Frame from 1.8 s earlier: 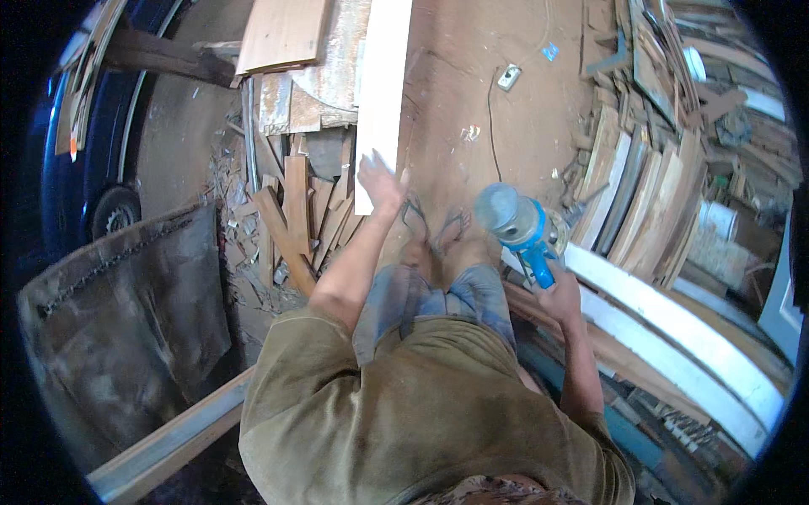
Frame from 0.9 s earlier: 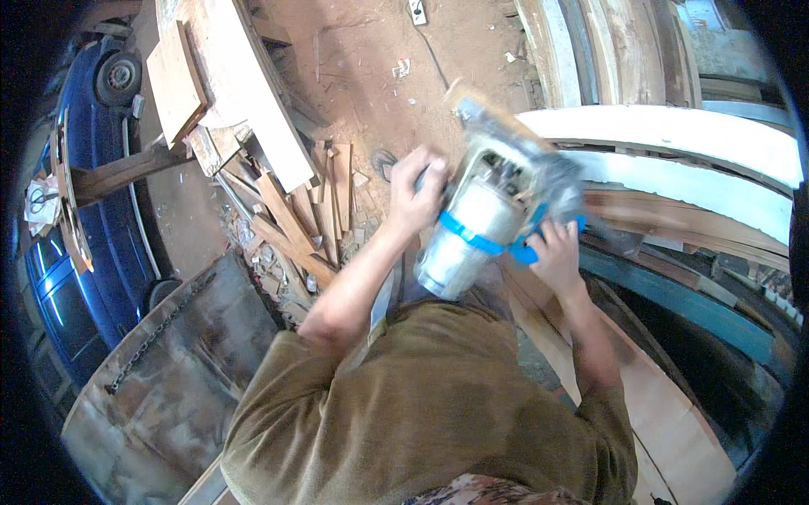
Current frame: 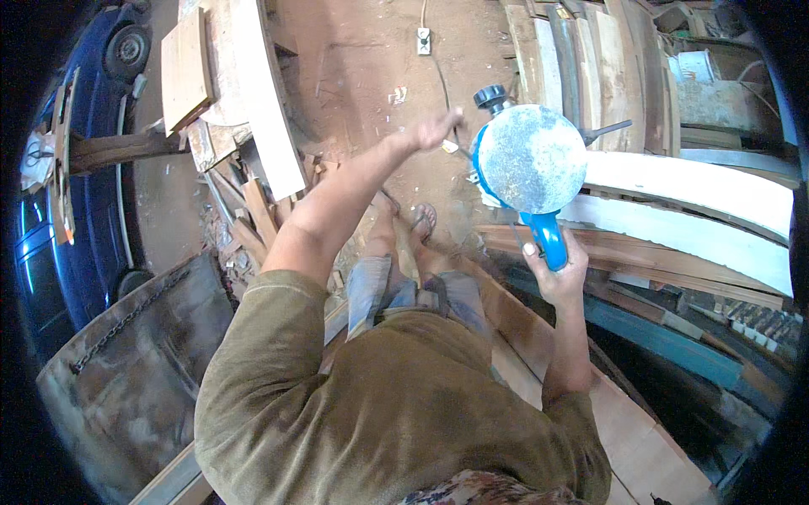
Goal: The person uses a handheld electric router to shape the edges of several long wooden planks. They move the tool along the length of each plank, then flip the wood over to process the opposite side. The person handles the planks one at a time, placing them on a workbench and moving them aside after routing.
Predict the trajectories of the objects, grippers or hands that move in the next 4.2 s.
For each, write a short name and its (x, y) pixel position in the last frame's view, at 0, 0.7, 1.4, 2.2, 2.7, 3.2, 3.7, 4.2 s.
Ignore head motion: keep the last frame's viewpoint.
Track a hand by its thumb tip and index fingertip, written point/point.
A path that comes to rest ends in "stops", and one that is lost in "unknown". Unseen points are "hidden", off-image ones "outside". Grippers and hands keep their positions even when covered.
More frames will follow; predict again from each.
blue and silver electric router: (531, 167) (475, 183) (400, 251) (333, 218) (317, 168) (313, 146) (318, 148) (291, 154)
long pale wooden plank: (267, 95) (267, 95) (267, 95) (267, 95) (267, 95) (267, 95) (261, 114) (261, 76)
left hand: (459, 105)/(458, 122) (443, 102)/(450, 127) (372, 204)/(378, 223) (310, 169)/(314, 188) (307, 102)/(308, 115) (298, 93)/(303, 107) (280, 147)/(265, 141) (282, 161)/(276, 155)
right hand: (526, 247)/(538, 241) (497, 251)/(510, 241) (447, 296)/(445, 279) (369, 257)/(376, 246) (332, 211)/(339, 197) (316, 189)/(325, 182) (306, 195)/(313, 192) (291, 202)/(296, 189)

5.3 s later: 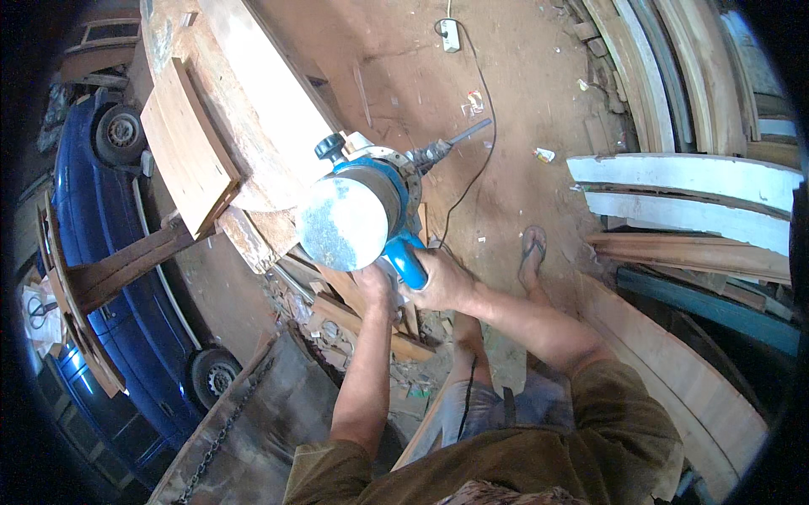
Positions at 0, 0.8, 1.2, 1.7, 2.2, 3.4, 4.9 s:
blue and silver electric router: (362, 210) (339, 143) (326, 113) (296, 93) (274, 64) (254, 12) outside
long pale wooden plank: (278, 107) (275, 88) (264, 63) (260, 66) (293, 130) (284, 82) (250, 32)
left hand: (358, 238)/(358, 228) (346, 217)/(328, 214) (300, 166)/(298, 162) (300, 169)/(299, 168) (298, 169)/(297, 168) (305, 171)/(300, 169) (245, 71)/(256, 83)
right hand: (400, 285)/(402, 263) (369, 225)/(368, 204) (358, 198)/(357, 180) (331, 173)/(331, 150) (303, 134)/(308, 125) (278, 69)/(281, 62) outside

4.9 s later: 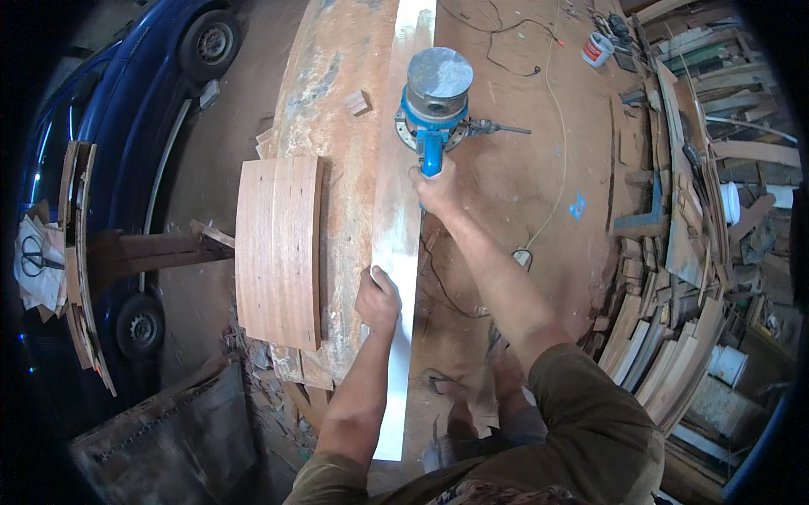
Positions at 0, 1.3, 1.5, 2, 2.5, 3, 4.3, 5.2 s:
blue and silver electric router: (436, 101) (444, 19) (447, 17) (432, 5) outside outside outside outside
long pale wooden plank: (399, 202) (409, 126) (411, 109) (399, 84) (400, 93) (404, 77) (397, 44) (387, 42)
left hand: (377, 269)/(374, 271) (382, 278)/(376, 274) (379, 277)/(370, 269) (376, 22)/(387, 30) (395, 14)/(388, 30) (396, 18)/(390, 34) outside/(385, 9) (375, 0)/(369, 17)
right hand: (415, 166)/(420, 163) (435, 66)/(441, 59) (433, 67)/(438, 64) (415, 40)/(425, 41) (417, 20)/(426, 16) outside outside outside

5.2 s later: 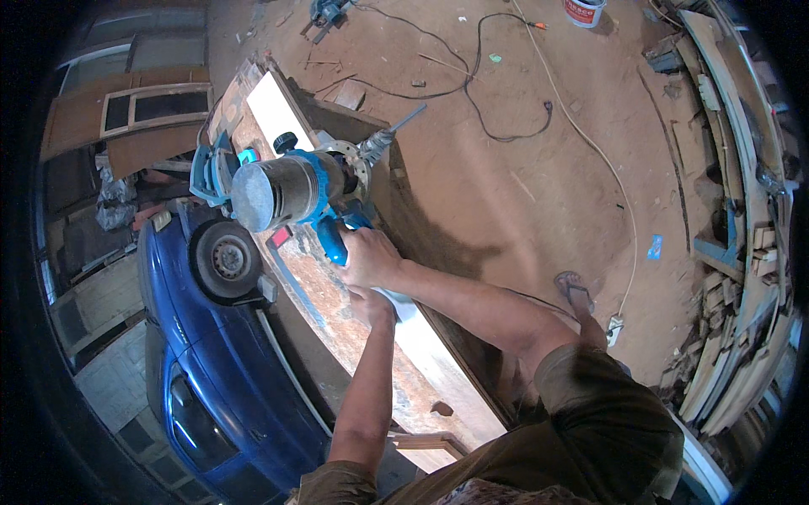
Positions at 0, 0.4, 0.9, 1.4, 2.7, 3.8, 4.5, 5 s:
blue and silver electric router: (298, 189) (292, 182) (281, 155) (269, 122) (253, 77) (305, 94) (596, 219) (622, 229)
long pale wooden plank: (407, 322) (402, 312) (378, 279) (366, 252) (362, 233) (370, 262) (370, 277) (391, 290)
left hand: (348, 284)/(358, 283) (346, 284)/(357, 283) (351, 282)/(361, 288) (355, 281)/(361, 285) (358, 281)/(368, 281) (355, 285)/(362, 289) (342, 281)/(349, 284) (365, 278)/(351, 281)
right hand: (336, 266)/(342, 242) (328, 258)/(336, 235) (314, 229)/(324, 209) (298, 187)/(308, 175) (276, 133)/(288, 119) (339, 141)/(339, 114) (593, 222)/(592, 216) (636, 222)/(637, 217)

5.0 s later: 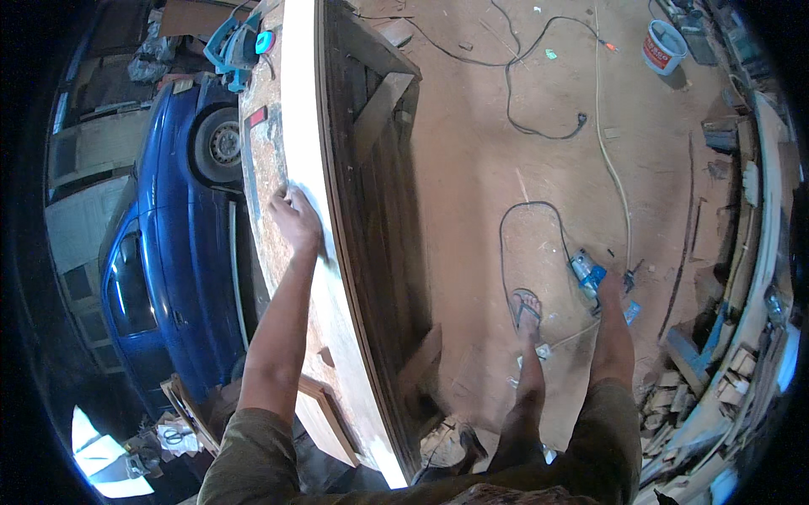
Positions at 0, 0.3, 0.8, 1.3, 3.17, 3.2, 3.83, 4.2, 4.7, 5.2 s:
long pale wooden plank: (316, 215) (323, 258) (331, 274) (324, 451) (330, 470) (330, 470) (321, 445) (317, 429) (304, 325) (351, 251)
left hand: (295, 190)/(284, 189) (387, 354)/(340, 347) (395, 421)/(349, 400) outside/(366, 486) outside/(350, 500) outside/(350, 500) outside/(367, 494) (363, 500)/(363, 480) (374, 443)/(363, 418) (372, 430)/(358, 413)
right hand: (608, 275)/(611, 270) (600, 295)/(603, 289) (544, 390)/(552, 378) (405, 448)/(421, 429) (330, 450)/(331, 430) (331, 449)/(331, 430) (326, 440)/(339, 418) (314, 420)/(338, 392) (427, 384)/(447, 366) (246, 185)/(255, 171)

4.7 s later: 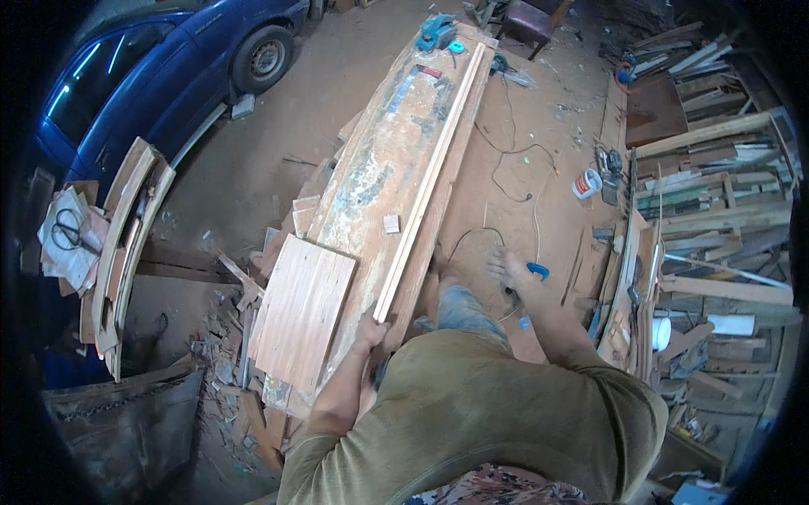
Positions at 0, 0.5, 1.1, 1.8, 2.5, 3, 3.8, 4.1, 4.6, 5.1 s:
long pale wooden plank: (427, 183) (445, 175) (450, 174) (437, 196) (412, 232) (407, 243) (401, 251) (405, 254) (408, 249) (409, 248)
metal try square with red handle: (406, 86) (406, 86) (406, 100) (477, 184) (474, 221) (476, 226) (470, 227) (474, 226) (478, 223) (465, 212)
left hand: (390, 326)/(378, 304) (405, 303)/(389, 289) (412, 283)/(399, 271) (401, 303)/(389, 288) (354, 405)/(345, 392) (354, 405)/(344, 392) (352, 406)/(343, 396) (354, 404)/(343, 394) stops
right hand: (497, 245)/(491, 254) (437, 99)/(440, 98) (431, 96)/(439, 90) (502, 201)/(503, 209) (496, 242)/(497, 245) (498, 244)/(501, 249) (492, 243)/(496, 247) (496, 243)/(500, 248) (501, 242)/(504, 248) (494, 239)/(496, 239)

